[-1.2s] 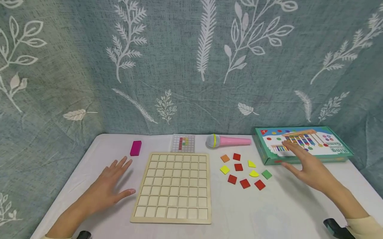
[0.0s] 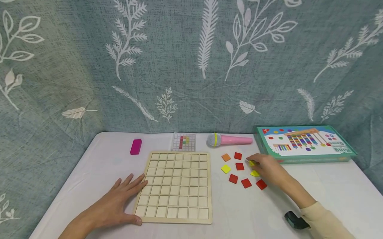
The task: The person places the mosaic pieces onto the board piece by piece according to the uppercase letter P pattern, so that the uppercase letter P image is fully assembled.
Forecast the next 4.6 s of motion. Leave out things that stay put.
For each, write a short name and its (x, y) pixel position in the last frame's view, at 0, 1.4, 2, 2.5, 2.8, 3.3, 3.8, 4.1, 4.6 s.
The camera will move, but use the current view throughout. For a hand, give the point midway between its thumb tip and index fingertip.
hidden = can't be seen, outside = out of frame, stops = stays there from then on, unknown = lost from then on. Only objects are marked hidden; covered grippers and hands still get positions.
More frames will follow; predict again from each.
yellow quarter-circle tile: (251, 163) (231, 161) (204, 163) (189, 163) (186, 165) stops
right hand: (240, 162) (217, 156) (191, 157) (176, 157) (174, 158) (175, 160) (190, 153) (207, 152) (215, 155)

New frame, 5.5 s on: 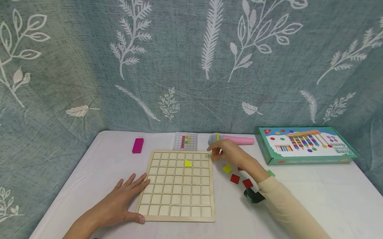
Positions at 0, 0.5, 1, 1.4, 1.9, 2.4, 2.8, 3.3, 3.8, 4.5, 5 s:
orange square tile: (215, 157) (195, 159) (180, 161) stops
red square tile: (240, 156) (240, 156) (240, 156) (240, 156) (240, 156) (240, 156) (240, 156) (240, 156) (240, 155) (229, 154) (209, 157)
right hand: (202, 154) (181, 156) (169, 156) (167, 158) (169, 158) (170, 157) (191, 153) (223, 151) (227, 153) (216, 149) (196, 153)

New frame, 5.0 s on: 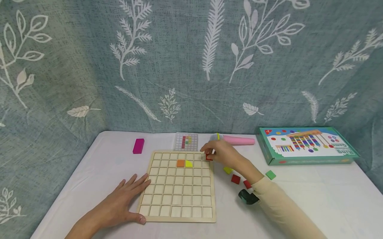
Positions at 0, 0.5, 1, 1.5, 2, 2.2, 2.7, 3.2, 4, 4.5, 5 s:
red square tile: (209, 157) (193, 161) (176, 162) (172, 163) stops
right hand: (197, 153) (180, 156) (164, 157) (160, 158) (161, 159) (161, 159) (172, 152) (205, 153) (231, 165) (232, 163) (224, 161)

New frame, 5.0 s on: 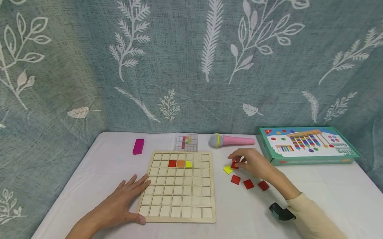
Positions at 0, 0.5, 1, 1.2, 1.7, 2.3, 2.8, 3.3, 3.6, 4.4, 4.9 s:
red square tile: (235, 165) (213, 165) (196, 165) (187, 168) (171, 171) stops
right hand: (224, 161) (203, 160) (186, 160) (177, 163) (162, 165) (161, 168) (162, 168) (186, 157) (204, 159) (225, 177) (221, 174)

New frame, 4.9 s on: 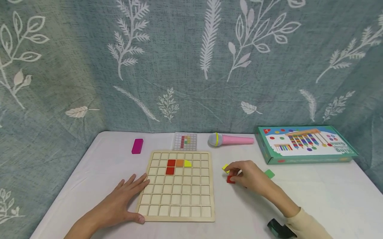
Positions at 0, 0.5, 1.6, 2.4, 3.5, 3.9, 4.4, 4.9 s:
red square tile: (230, 179) (208, 179) (168, 179) stops
right hand: (220, 173) (199, 173) (159, 173) (160, 176) (212, 173) (235, 178) (234, 181) (230, 179)

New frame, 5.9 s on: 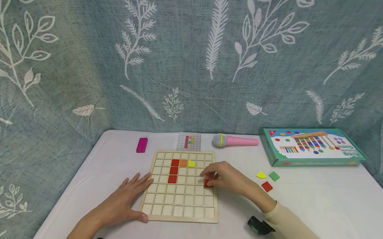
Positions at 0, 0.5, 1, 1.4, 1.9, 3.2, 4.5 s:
red square tile: (208, 183) (186, 185) (171, 188) stops
red square tile: (267, 187) (267, 187) (267, 187) (267, 187) (267, 187) (266, 187) (236, 180)
right hand: (196, 179) (175, 180) (160, 182) (160, 184) (169, 180) (249, 181) (223, 174)

